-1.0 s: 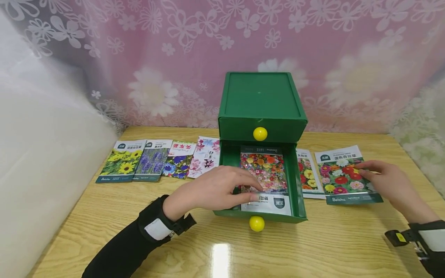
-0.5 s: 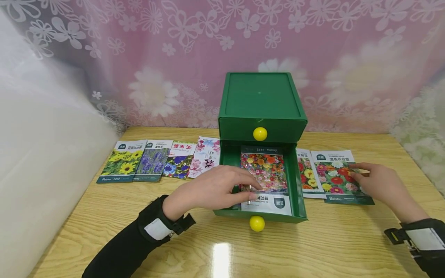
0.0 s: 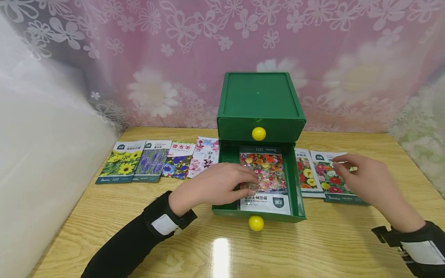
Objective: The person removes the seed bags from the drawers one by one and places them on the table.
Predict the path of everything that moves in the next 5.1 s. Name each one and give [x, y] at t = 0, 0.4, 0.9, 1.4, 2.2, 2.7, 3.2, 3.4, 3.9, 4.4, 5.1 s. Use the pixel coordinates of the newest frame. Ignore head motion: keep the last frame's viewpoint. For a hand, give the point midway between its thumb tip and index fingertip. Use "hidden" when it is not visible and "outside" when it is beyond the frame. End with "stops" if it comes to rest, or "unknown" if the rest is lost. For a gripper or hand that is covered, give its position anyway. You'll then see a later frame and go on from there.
mixed wildflower seed packet: [264, 180] [261, 179] [256, 178] [256, 177] [254, 176] [253, 176] [253, 172] [259, 173] [281, 186] [307, 190] [373, 173]
left hand: [259, 189] [256, 189] [251, 184] [244, 178] [243, 171] [243, 163] [239, 154] [241, 162] [259, 184] [279, 206] [270, 201]
right hand: [335, 164] [308, 161] [276, 177] [271, 181] [272, 174] [272, 176] [274, 172] [279, 170] [300, 176] [325, 177] [388, 161]

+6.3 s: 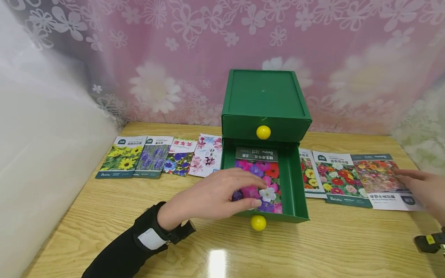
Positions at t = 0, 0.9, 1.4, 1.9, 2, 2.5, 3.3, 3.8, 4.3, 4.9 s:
seed packet with pink and purple petunias: [260, 178] [260, 178] [260, 178] [258, 179] [259, 179] [258, 179] [263, 177] [259, 174] [263, 171] [263, 167]
left hand: [266, 196] [254, 178] [250, 179] [244, 178] [243, 178] [239, 181] [248, 176] [250, 171] [250, 166] [242, 161]
right hand: [405, 172] [352, 155] [291, 172] [279, 178] [278, 179] [277, 184] [271, 182] [268, 177] [275, 169] [283, 164]

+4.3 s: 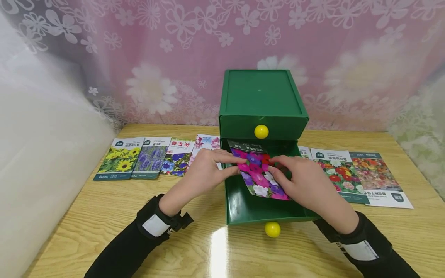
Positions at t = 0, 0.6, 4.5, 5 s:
seed packet with pink and purple petunias: [259, 170] [259, 166] hidden [408, 184]
left hand: [247, 165] [238, 160] [253, 183] [241, 164]
right hand: [272, 167] [279, 162] unknown

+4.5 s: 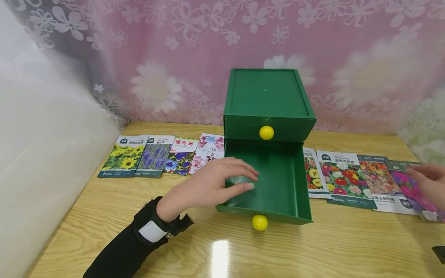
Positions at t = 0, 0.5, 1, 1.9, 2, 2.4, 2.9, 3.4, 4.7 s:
green drawer with yellow knob: [264, 185] [264, 185] [264, 185] [264, 183] [265, 181] [268, 176] [269, 172] [268, 166] [265, 158]
left hand: [257, 185] [245, 165] [236, 140] [241, 115] stops

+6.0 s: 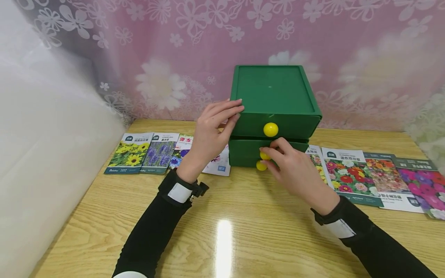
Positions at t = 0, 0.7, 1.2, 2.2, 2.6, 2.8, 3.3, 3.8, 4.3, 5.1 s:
green drawer with yellow knob: [261, 161] [261, 161] [261, 161] [261, 160] [262, 161] [262, 162] [262, 164] [264, 167] [264, 170] [264, 172]
right hand: [264, 160] [264, 154] [270, 160] [262, 167] [262, 168] [263, 171] [263, 177] [263, 185] [263, 189] [262, 196]

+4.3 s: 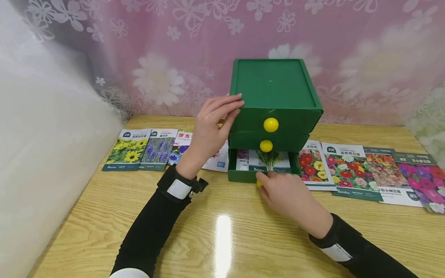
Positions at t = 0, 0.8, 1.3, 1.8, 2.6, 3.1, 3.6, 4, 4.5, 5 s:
green drawer with yellow knob: [264, 166] [264, 168] [265, 172] [265, 176] [265, 183] [266, 190] [266, 192] [266, 192] [265, 188] [264, 185]
left hand: [244, 107] [244, 107] [244, 107] [244, 106] [244, 106] [244, 106] [245, 107] [243, 107] [245, 113] [270, 151]
right hand: [263, 186] [263, 192] [265, 200] [266, 209] [265, 225] [266, 242] [261, 251] [268, 246] [268, 234] [267, 225]

